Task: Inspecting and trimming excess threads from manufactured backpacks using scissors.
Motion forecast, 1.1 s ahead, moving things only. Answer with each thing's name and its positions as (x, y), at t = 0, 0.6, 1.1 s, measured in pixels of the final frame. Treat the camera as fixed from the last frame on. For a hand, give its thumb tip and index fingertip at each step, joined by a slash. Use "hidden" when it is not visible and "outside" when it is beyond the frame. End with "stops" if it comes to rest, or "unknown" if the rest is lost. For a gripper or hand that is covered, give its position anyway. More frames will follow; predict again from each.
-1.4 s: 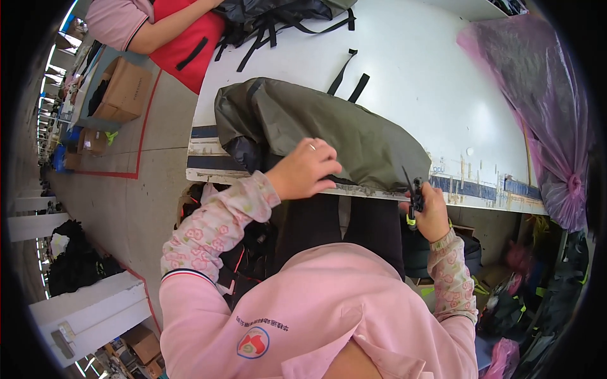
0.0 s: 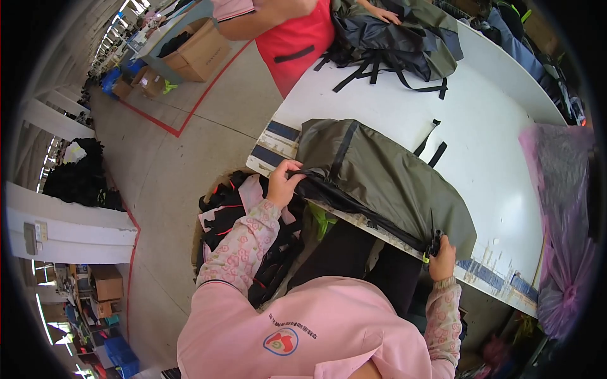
olive green backpack: (379, 180) (388, 134) (426, 40)
black scissors: (433, 239) (461, 252) (481, 271)
left hand: (306, 176)/(299, 173) (342, 50)/(351, 50) (359, 36)/(358, 36)
right hand: (431, 253)/(439, 245) (447, 251)/(457, 255) (470, 272)/(477, 280)

